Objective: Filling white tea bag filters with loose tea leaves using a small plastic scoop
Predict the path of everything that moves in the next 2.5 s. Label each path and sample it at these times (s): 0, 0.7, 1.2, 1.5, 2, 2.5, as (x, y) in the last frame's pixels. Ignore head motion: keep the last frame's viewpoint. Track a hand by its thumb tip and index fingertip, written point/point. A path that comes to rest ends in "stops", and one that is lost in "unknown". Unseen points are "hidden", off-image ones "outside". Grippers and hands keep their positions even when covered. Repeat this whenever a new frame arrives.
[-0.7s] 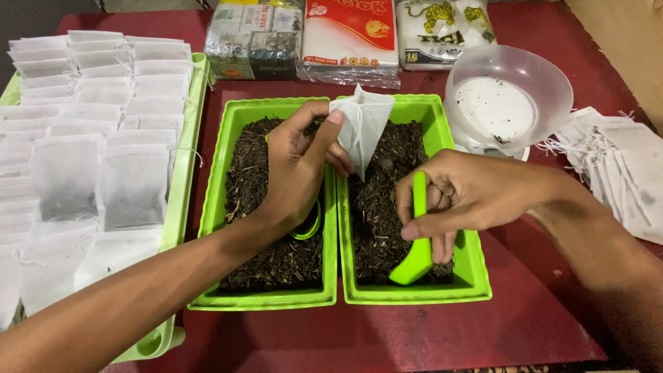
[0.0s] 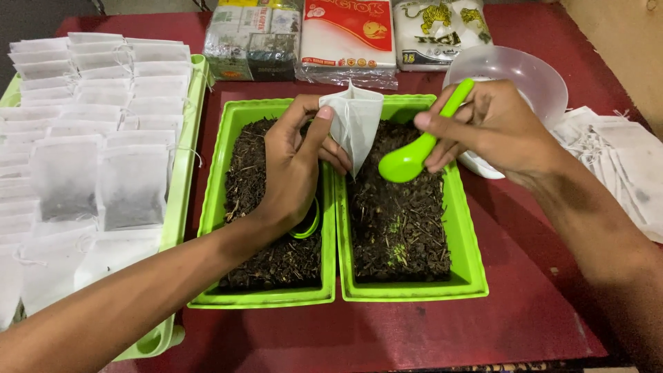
green plastic scoop: (424, 141) (468, 95) (435, 141) (442, 140) (447, 116) (444, 123)
open white tea bag filter: (353, 124) (356, 126) (357, 127) (359, 128) (367, 133) (367, 132)
left hand: (330, 112)/(341, 116) (332, 115)/(344, 116) (333, 115)/(345, 117) (334, 117)/(345, 115) (347, 129)/(352, 123) (349, 127)/(355, 131)
right hand: (418, 127)/(420, 129) (466, 70)/(493, 43) (418, 134)/(420, 97) (448, 139)/(443, 82) (450, 116)/(454, 74) (454, 118)/(459, 81)

